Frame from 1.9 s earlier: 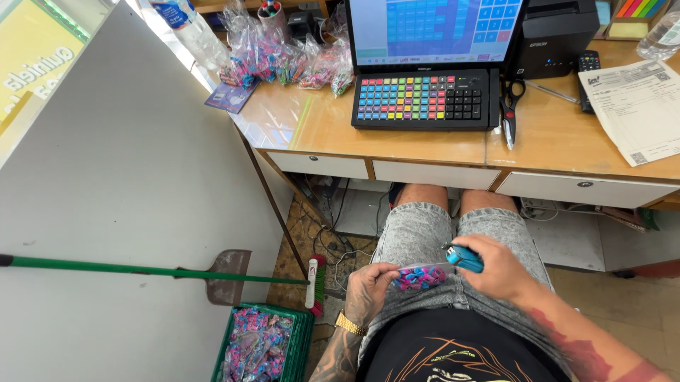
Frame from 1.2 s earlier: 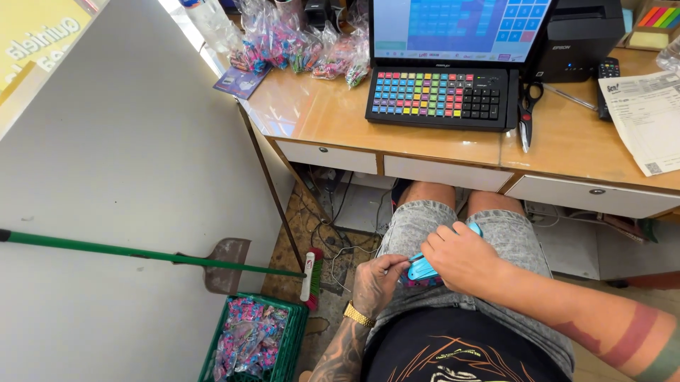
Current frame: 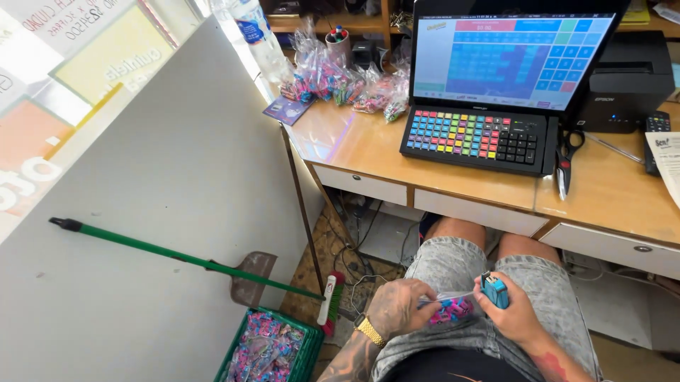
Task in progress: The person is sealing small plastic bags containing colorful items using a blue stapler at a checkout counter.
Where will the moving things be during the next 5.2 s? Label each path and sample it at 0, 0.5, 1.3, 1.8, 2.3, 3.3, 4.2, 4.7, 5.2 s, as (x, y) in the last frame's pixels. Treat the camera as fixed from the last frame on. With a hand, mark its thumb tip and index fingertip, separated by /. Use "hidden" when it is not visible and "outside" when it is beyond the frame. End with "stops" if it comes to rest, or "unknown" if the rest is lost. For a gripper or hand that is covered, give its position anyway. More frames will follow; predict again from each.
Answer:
blue stapler: (494, 291) (506, 298) (489, 281) (564, 232) (634, 186) stops
small bag of pink and blue items: (449, 309) (376, 288) hidden hidden hidden hidden hidden hidden hidden
small bag of pink and purple items: (372, 97) (372, 97) (372, 97) (372, 97) (368, 81) (431, 280) (428, 288) (441, 292) (445, 292)
left hand: (442, 305)/(436, 298) (379, 291)/(379, 281) (322, 332)/(319, 339) (380, 119)/(359, 104) (360, 70)/(362, 63) (421, 268)/(417, 267) (417, 269)/(411, 264) (413, 273)/(413, 271) (421, 277)/(411, 263)
right hand: (477, 293)/(476, 284) (498, 293)/(496, 280) (491, 294)/(495, 283) unknown

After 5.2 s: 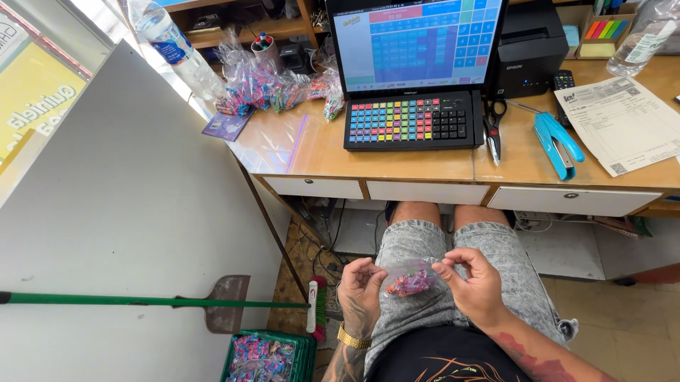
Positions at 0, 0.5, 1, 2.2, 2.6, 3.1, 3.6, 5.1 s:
left hand: (383, 272)/(370, 260) (384, 272)/(374, 265) (381, 274)/(374, 268) (380, 261)/(388, 261) (375, 256)/(382, 256) (396, 273)/(395, 267) (392, 275)/(389, 259) (380, 278)/(381, 277)
right hand: (436, 269)/(445, 259) (428, 306)/(421, 251) (443, 273)/(436, 266) (424, 245)/(416, 245) (434, 243)/(423, 242) (425, 244)/(434, 229) (429, 268)/(430, 260) (435, 274)/(430, 268)

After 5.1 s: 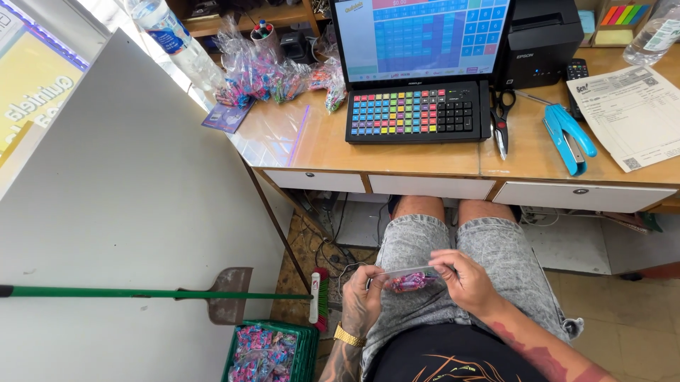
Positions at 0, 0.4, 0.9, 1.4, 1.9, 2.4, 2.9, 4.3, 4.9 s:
blue stapler: (569, 137) (569, 137) (569, 137) (569, 137) (569, 137) (559, 133) (554, 187) (439, 275) (444, 274)
small bag of pink and purple items: (409, 280) (407, 283) (416, 282) (399, 288) (424, 285) (418, 290) stops
left hand: (381, 274)/(382, 273) (377, 271)/(368, 264) (410, 286)/(409, 270) (374, 288)/(363, 291) (422, 283)/(411, 285) (412, 283)/(403, 297) (404, 287)/(401, 301) (416, 280)/(415, 281) (414, 283)/(414, 285)
right hand: (437, 270)/(432, 264) (433, 264)/(422, 262) (428, 277)/(421, 271) (429, 280)/(423, 279) (437, 281)/(425, 275) (539, 152)/(572, 129) (536, 190)/(539, 165) (455, 278)/(442, 259) (464, 271)/(445, 259)

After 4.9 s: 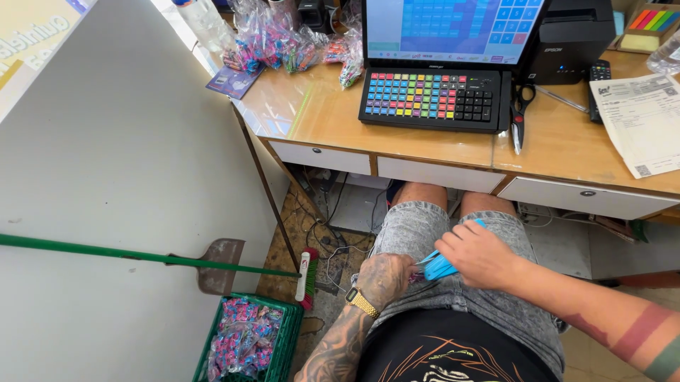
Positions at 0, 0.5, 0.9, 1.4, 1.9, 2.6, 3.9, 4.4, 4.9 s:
blue stapler: (446, 261) (441, 263) (447, 255) (419, 256) (411, 252) (404, 257) (408, 264) (430, 241) (446, 250)
small bag of pink and purple items: (415, 275) (419, 274) (410, 273) (403, 274) (401, 275) (400, 275) (398, 277) (406, 270) (408, 268)
left hand: (415, 267)/(414, 269) (413, 266)/(413, 265) (387, 269)/(390, 262) (380, 265)/(384, 260) (379, 262)/(383, 260) (382, 263)/(384, 259) (384, 264)/(387, 261) (386, 264)/(388, 260) (393, 265)/(391, 262)
right hand: (465, 260)/(447, 247) (427, 271)/(425, 251) (434, 262)/(434, 257) (428, 272)/(420, 243) (418, 258)/(414, 239) (416, 265)/(401, 252) (414, 261)/(413, 251) (443, 252)/(427, 226) (432, 256)/(432, 249)

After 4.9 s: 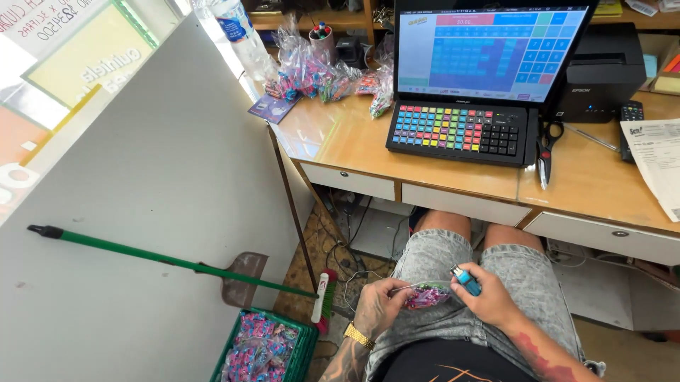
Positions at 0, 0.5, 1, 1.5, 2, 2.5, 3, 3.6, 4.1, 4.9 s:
blue stapler: (466, 281) (463, 289) (475, 278) (472, 278) (614, 197) (605, 156) (608, 165) stops
small bag of green and multicolored items: (381, 99) (381, 99) (381, 99) (381, 99) (381, 99) (373, 94) (442, 240) (429, 285) (461, 299) (440, 299)
left hand: (412, 291)/(410, 288) (426, 298)/(427, 283) unknown
right hand: (452, 286)/(452, 279) (456, 292)/(446, 277) (461, 283)/(462, 268) (470, 288)/(472, 277) (606, 219)/(616, 206) (585, 171)/(631, 145) (456, 250)/(455, 216) (457, 294)/(457, 294) (472, 298)/(472, 297) (470, 286)/(468, 284)

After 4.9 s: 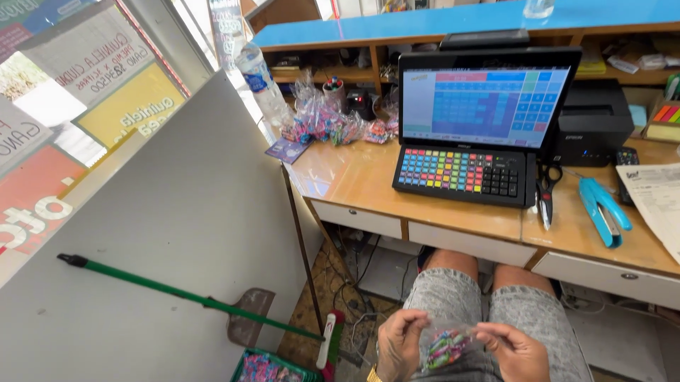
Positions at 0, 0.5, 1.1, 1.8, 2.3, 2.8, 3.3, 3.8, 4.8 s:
left hand: (422, 318)/(425, 316) (431, 325)/(424, 320) (417, 324)/(424, 314) (416, 324)/(407, 314) (410, 323)/(403, 318) (416, 327)/(416, 322) (412, 330)/(408, 319) (432, 327)/(436, 331) (423, 325)/(423, 320)
right hand: (478, 332)/(477, 330) (481, 334)/(481, 332) (486, 336)/(490, 340) (486, 333)/(497, 321) (485, 336)/(487, 333) (489, 334)/(487, 333) (486, 335)/(486, 334) (459, 343)/(466, 313) (464, 318)/(457, 302)

